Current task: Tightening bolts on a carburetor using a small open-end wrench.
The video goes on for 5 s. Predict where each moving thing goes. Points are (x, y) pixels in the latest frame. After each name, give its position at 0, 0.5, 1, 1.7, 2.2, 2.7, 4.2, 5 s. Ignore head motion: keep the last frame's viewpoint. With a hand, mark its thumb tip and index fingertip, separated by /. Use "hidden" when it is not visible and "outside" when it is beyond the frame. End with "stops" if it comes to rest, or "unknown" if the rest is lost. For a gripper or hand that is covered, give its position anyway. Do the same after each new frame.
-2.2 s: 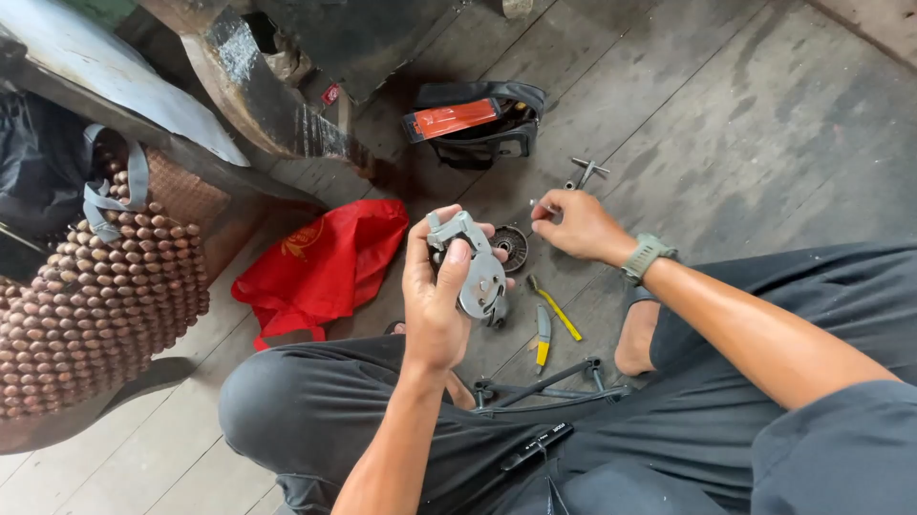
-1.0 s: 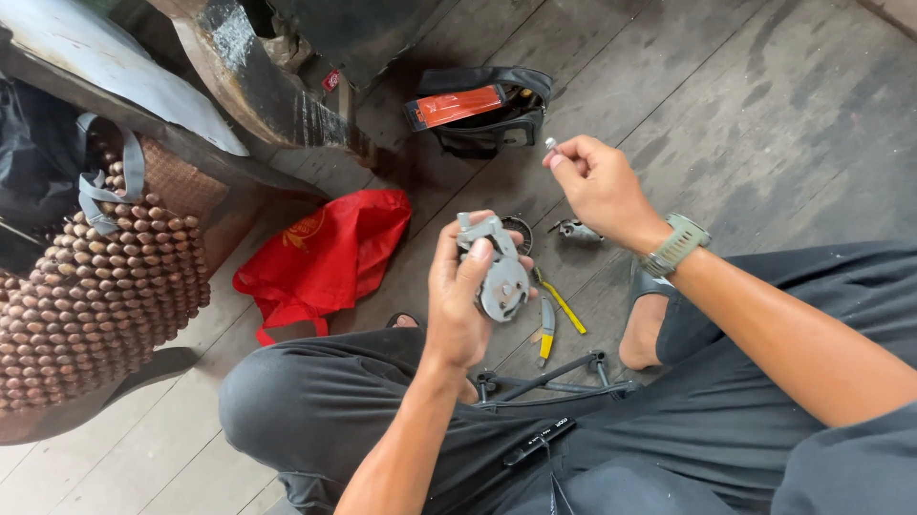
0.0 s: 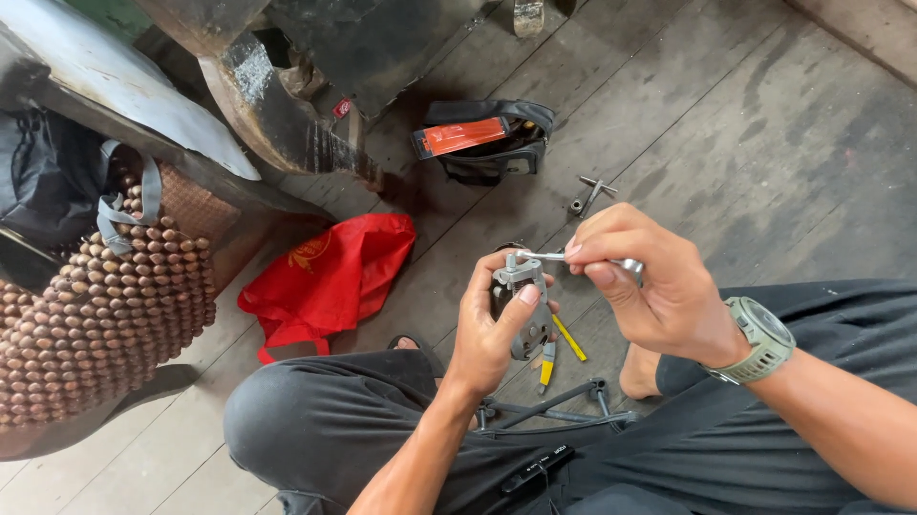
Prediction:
silver metal carburetor: (521, 300) (510, 296) (506, 293) (508, 291) (514, 298) (524, 311) (514, 280) (520, 277)
small silver open-end wrench: (576, 259) (558, 278) (556, 272) (545, 266) (552, 277) (558, 280) (581, 237) (575, 249)
left hand: (533, 290)/(529, 257) (532, 283)/(525, 258) (524, 274)/(517, 257) (534, 289)/(515, 260) (548, 297)/(527, 266) (545, 304)/(538, 272) (518, 282)/(501, 242) (539, 290)/(501, 232)
right hand: (594, 263)/(573, 255) (565, 284)/(548, 275) (561, 273)/(543, 268) (552, 267)/(538, 258) (558, 280)/(528, 261) (556, 282)/(532, 274) (585, 250)/(558, 236) (572, 260)/(552, 239)

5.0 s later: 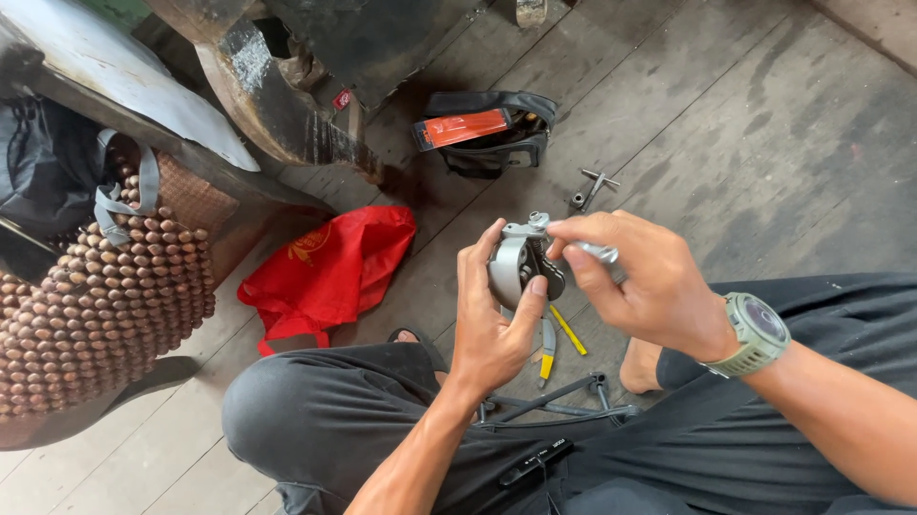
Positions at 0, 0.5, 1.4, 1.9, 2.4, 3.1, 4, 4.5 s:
small silver open-end wrench: (577, 240) (603, 188) (573, 256) (597, 199) (611, 198) (591, 233) (581, 241) (564, 257)
left hand: (540, 282)/(502, 224) (542, 288)/(512, 226) (566, 300)/(494, 223) (556, 300)/(496, 226) (503, 276)/(501, 226) (558, 297)/(498, 223) (568, 304)/(510, 229) (565, 306)/(502, 228)
right hand: (574, 251)/(555, 230) (620, 179)/(590, 186) (571, 266)/(554, 252) (616, 199)/(577, 197) (623, 197)/(591, 197) (587, 238)/(570, 224) (583, 247)/(562, 234) (561, 269)/(542, 256)

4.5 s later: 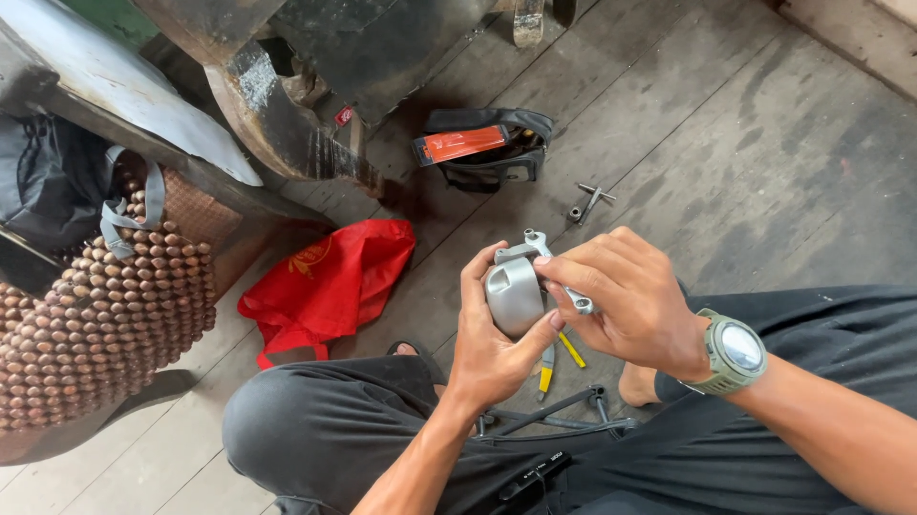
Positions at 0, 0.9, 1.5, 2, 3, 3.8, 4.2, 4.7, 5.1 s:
small silver open-end wrench: (559, 272) (620, 214) (572, 276) (565, 275) (590, 214) (592, 249) (592, 246) (596, 234) (576, 268)
left hand: (561, 320)/(499, 243) (565, 328)/(512, 249) (564, 325)/(497, 242) (572, 327)/(502, 244) (524, 308)/(513, 241) (521, 305)/(503, 238) (521, 295)/(499, 233) (521, 294)/(499, 229) (540, 305)/(500, 236)
right hand: (556, 283)/(538, 270) (630, 212)/(600, 208) (570, 285)/(552, 271) (562, 284)/(543, 272) (601, 209)/(575, 206) (582, 250)/(566, 236) (583, 246)/(567, 235) (594, 232)/(571, 223) (565, 270)/(548, 254)

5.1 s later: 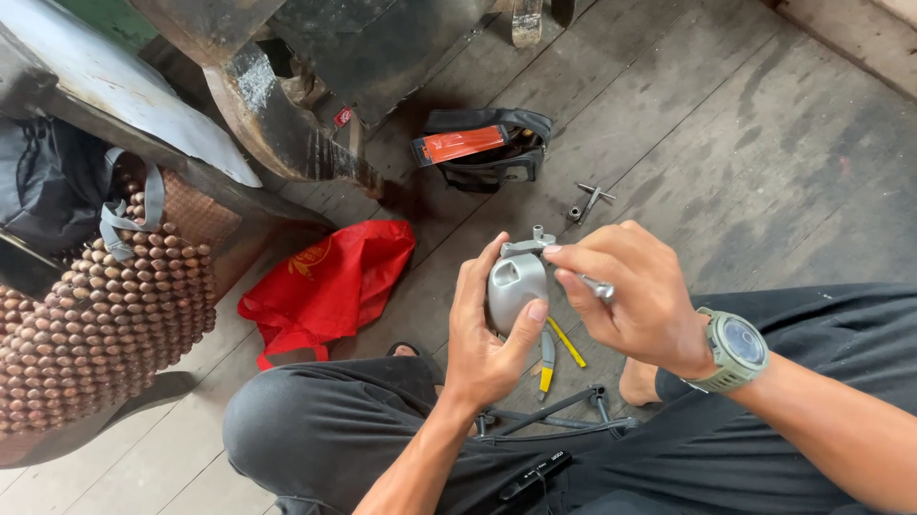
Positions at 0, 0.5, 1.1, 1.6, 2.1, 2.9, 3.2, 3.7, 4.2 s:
small silver open-end wrench: (576, 267) (590, 238) (608, 220) (579, 262) (569, 270) (594, 238) (613, 209) (596, 251) (576, 277)
left hand: (540, 305)/(499, 236) (528, 305)/(506, 235) (521, 302)/(497, 230) (538, 306)/(498, 236) (545, 309)/(499, 236) (538, 309)/(494, 235) (523, 307)/(505, 232) (539, 309)/(495, 236) (564, 317)/(498, 237)
right hand: (564, 270)/(548, 254) (585, 236)/(560, 225) (612, 219)/(585, 213) (570, 263)/(556, 252) (559, 274)/(542, 258) (588, 236)/(559, 223) (622, 209)/(591, 206) (588, 250)/(573, 233) (567, 276)/(550, 265)

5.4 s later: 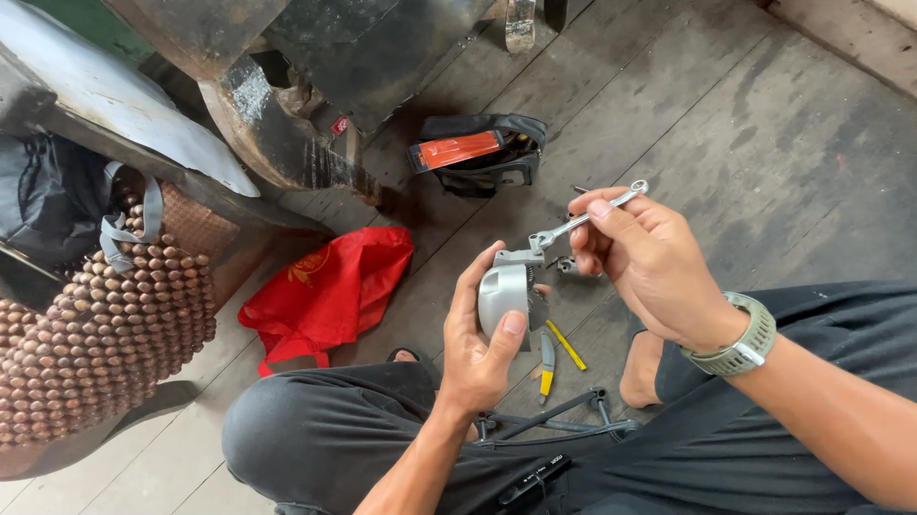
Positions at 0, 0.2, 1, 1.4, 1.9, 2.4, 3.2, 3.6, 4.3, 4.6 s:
small silver open-end wrench: (587, 215) (598, 212) (562, 277) (588, 220) (597, 243) (564, 280) (590, 217) (582, 259) (556, 287) (584, 231)
left hand: (521, 317)/(498, 244) (522, 309)/(486, 240) (558, 327)/(486, 247) (512, 315)/(489, 242) (533, 313)/(486, 242) (553, 321)/(483, 247) (500, 307)/(487, 243) (533, 314)/(481, 246) (557, 324)/(487, 253) (523, 320)/(484, 250)
right hand: (596, 209)/(574, 211) (605, 205)/(578, 207) (553, 285)/(538, 268) (602, 211)/(573, 215) (592, 242)/(572, 236) (553, 289)/(541, 274) (608, 206)/(578, 211) (576, 261)/(562, 247) (550, 296)/(534, 284) (597, 228)/(574, 218)

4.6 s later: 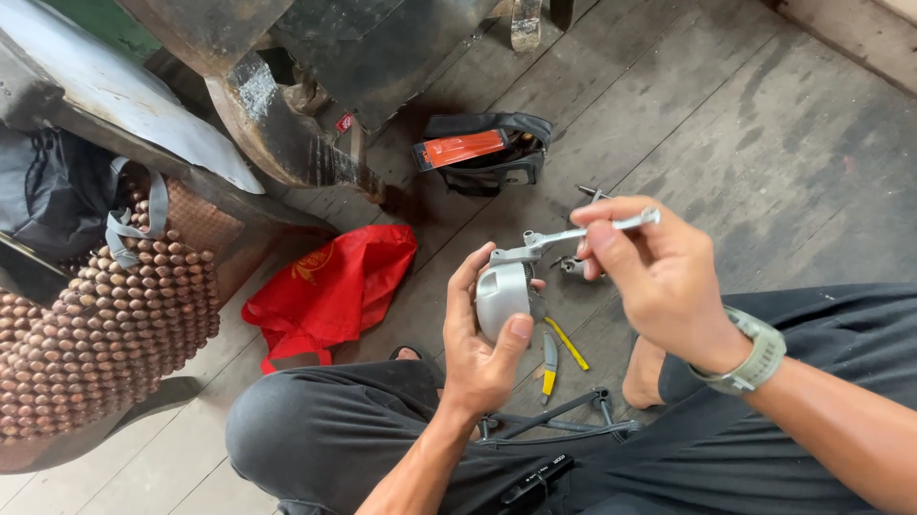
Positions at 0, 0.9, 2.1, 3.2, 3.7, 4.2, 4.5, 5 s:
small silver open-end wrench: (590, 230) (574, 279) (590, 251) (566, 287) (595, 222) (580, 270) (558, 290) (568, 281)
left hand: (527, 319)/(489, 249) (563, 323)/(490, 250) (539, 321)/(493, 249) (567, 327)/(492, 253) (505, 307)/(492, 244) (548, 317)/(481, 248) stops
right hand: (603, 228)/(580, 218) (562, 287)/(548, 272) (586, 247)/(558, 233) (555, 298)/(541, 283) (612, 215)/(582, 215) (572, 272)/(559, 260) (548, 303)/(535, 291) (560, 288)/(541, 273)

